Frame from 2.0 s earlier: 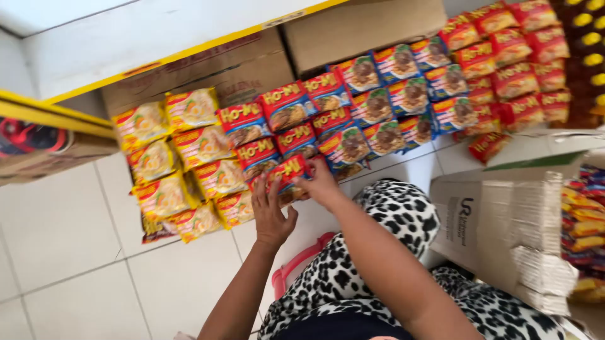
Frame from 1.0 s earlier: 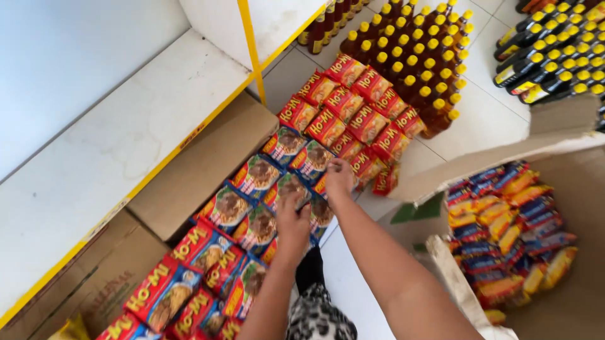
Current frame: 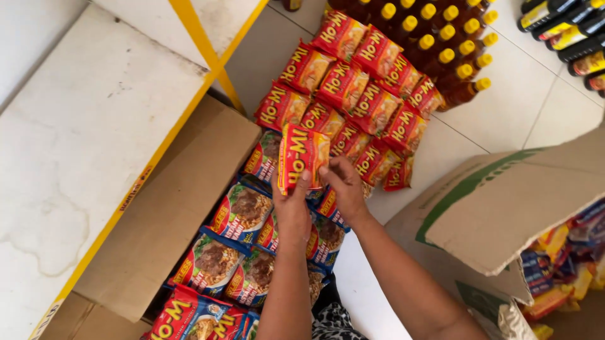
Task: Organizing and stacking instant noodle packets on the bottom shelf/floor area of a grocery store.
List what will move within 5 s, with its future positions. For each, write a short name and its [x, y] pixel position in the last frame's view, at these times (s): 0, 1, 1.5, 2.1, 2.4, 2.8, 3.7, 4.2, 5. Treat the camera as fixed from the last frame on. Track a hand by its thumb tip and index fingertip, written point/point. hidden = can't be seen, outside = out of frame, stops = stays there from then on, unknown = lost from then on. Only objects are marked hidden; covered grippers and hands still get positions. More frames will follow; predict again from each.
red and orange Ho-Mi noodle packet: [304, 159] [303, 176] [291, 175] [372, 229] [552, 294] outside [568, 219] [533, 166] [499, 172]
red and orange Ho-Mi noodle packet: [405, 129] [407, 137] [341, 145] [392, 230] [531, 295] outside [559, 233] [534, 179] [508, 186]
left hand: [304, 172]/[289, 156] [292, 187]/[288, 174] [283, 186]/[276, 173] [401, 258]/[343, 221] [517, 321]/[513, 281] outside [529, 243]/[538, 212] [526, 204]/[519, 167] [500, 216]/[476, 179]
right hand: [324, 167]/[326, 169] [409, 147]/[423, 149] [359, 164]/[356, 163] [398, 245]/[387, 231] [501, 304]/[526, 248] outside [548, 244]/[572, 200] [522, 183]/[534, 148] [482, 191]/[530, 169]

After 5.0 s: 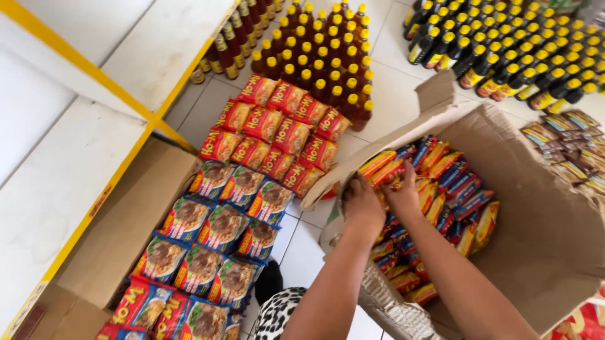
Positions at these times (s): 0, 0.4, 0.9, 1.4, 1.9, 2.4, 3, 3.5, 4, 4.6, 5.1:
red and orange Ho-Mi noodle packet: [328, 193] [328, 193] [328, 193] [328, 193] [320, 183] [292, 188] [288, 227] [239, 181] [212, 154] [213, 138] [199, 141]
left hand: [382, 198]/[357, 172] [383, 192]/[385, 176] [287, 190]/[288, 181] [266, 186]/[276, 179] [252, 176]/[261, 170] [259, 174]/[260, 171] [242, 179]/[239, 176] [231, 172]/[213, 177] [232, 164]/[226, 163] [237, 163]/[230, 160] [230, 165]/[224, 161]
right hand: [382, 185]/[411, 159] [394, 215]/[403, 191] [295, 200]/[302, 201] [314, 188]/[329, 175] [327, 189]/[352, 180] [302, 205]/[309, 189] [299, 221]/[301, 207] [278, 173]/[275, 167] [297, 196]/[301, 202] [315, 178]/[318, 187] [309, 180]/[310, 184]

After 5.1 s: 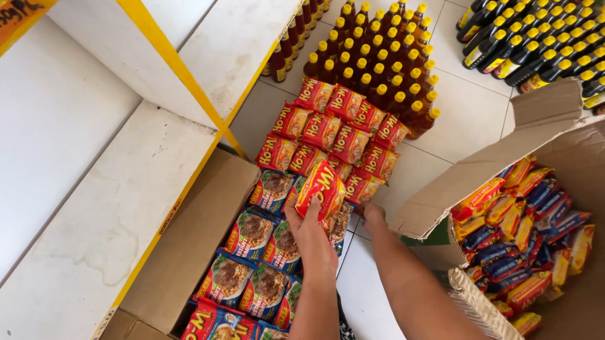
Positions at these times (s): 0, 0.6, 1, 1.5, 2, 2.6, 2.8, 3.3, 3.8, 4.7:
red and orange Ho-Mi noodle packet: [320, 192] [272, 210] [296, 216] [394, 208] [599, 228] [525, 220] [502, 211] [510, 202] [481, 212] [490, 281]
red and orange Ho-Mi noodle packet: [363, 188] [323, 192] [328, 225] [453, 249] outside [546, 239] [518, 227] [521, 218] [490, 227] [502, 300]
left hand: [312, 198]/[301, 191] [272, 220]/[257, 209] [302, 245]/[282, 218] [434, 261]/[376, 206] [602, 285]/[585, 221] [526, 258]/[512, 218] [487, 237]/[481, 208] [490, 223]/[487, 195] [477, 247]/[472, 215] outside
right hand: [360, 198]/[359, 201] [339, 205]/[326, 210] [341, 220]/[326, 213] [440, 244]/[418, 228] outside [541, 248]/[541, 209] [520, 241]/[518, 201] [531, 220]/[549, 177] [494, 233]/[506, 192] outside

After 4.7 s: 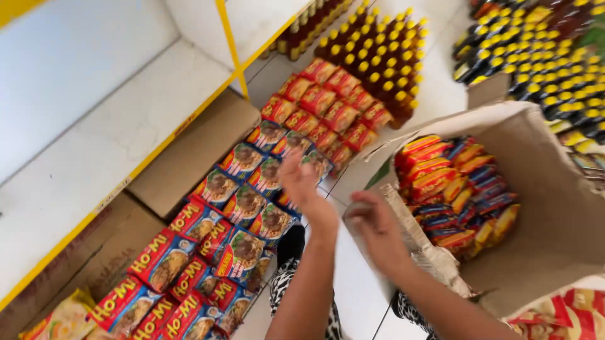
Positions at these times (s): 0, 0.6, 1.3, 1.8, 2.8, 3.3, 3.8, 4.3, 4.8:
red and blue Ho-Mi noodle packet: [189, 318] [189, 318] [195, 303] [190, 316] [219, 298] [215, 291] [200, 326] [187, 338] [244, 298]
red and blue Ho-Mi noodle packet: [154, 322] [154, 322] [154, 322] [169, 323] [197, 326] [189, 338] [177, 339] [177, 328] [231, 282]
left hand: [307, 169]/[299, 158] outside [191, 323]/[178, 326] [190, 331]/[176, 323] [197, 333]/[187, 339] outside outside/[167, 330] outside [238, 332]/[215, 294]
right hand: [356, 222]/[357, 198] [227, 283]/[225, 278] [223, 297]/[224, 282] [204, 309]/[217, 287] [218, 302]/[222, 283] [215, 297]/[216, 276] [200, 335]/[196, 294] outside/[197, 296] [267, 321]/[259, 264]

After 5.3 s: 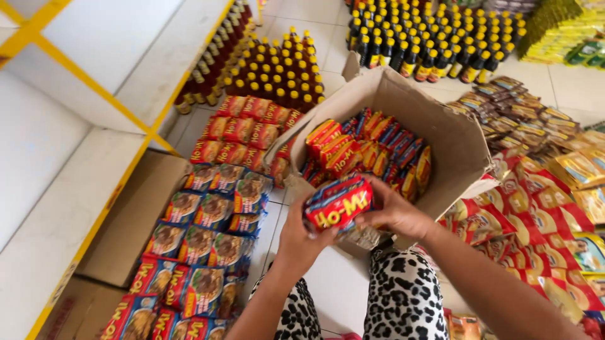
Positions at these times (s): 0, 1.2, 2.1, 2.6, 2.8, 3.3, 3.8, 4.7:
red and blue Ho-Mi noodle packet: [341, 208] [358, 181] [352, 186] [363, 194] stops
red and blue Ho-Mi noodle packet: [334, 192] [352, 164] [352, 183] stops
blue Payless instant mami packet: [204, 290] [204, 290] [204, 290] [204, 290] [204, 290] [204, 290] [204, 290] [224, 297]
left hand: [336, 230]/[309, 193] [348, 181]/[343, 167] [241, 318]/[229, 310] outside outside outside outside outside
right hand: [360, 221]/[352, 179] [364, 180]/[366, 154] [347, 203]/[347, 176] [219, 335]/[207, 318] outside/[195, 324] [211, 324]/[210, 315] [211, 329]/[213, 319] [209, 338]/[212, 314]

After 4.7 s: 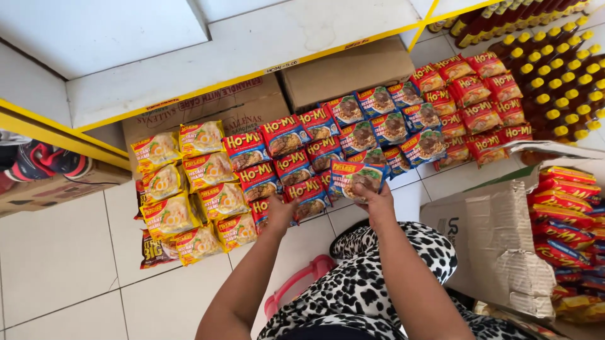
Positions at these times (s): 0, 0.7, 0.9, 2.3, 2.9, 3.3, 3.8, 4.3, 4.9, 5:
blue Payless instant mami packet: [357, 179] [345, 193] [339, 198] [407, 202] outside [594, 250] [592, 256] [581, 266] stops
red and blue Ho-Mi noodle packet: [305, 198] [306, 204] [317, 186] [456, 187] outside outside outside outside outside outside
left hand: [298, 200]/[282, 198] [303, 207]/[303, 208] [312, 202]/[306, 190] [412, 223]/[415, 176] outside [586, 246]/outside [578, 249]/[604, 236] [592, 248]/[599, 234] [392, 212]/[391, 214] [359, 211]/[360, 212]
right hand: [356, 187]/[366, 178] [353, 197]/[356, 184] [350, 204]/[351, 189] [446, 225]/[452, 186] outside outside [596, 276]/outside outside [416, 200]/[421, 190] [372, 198]/[377, 189]

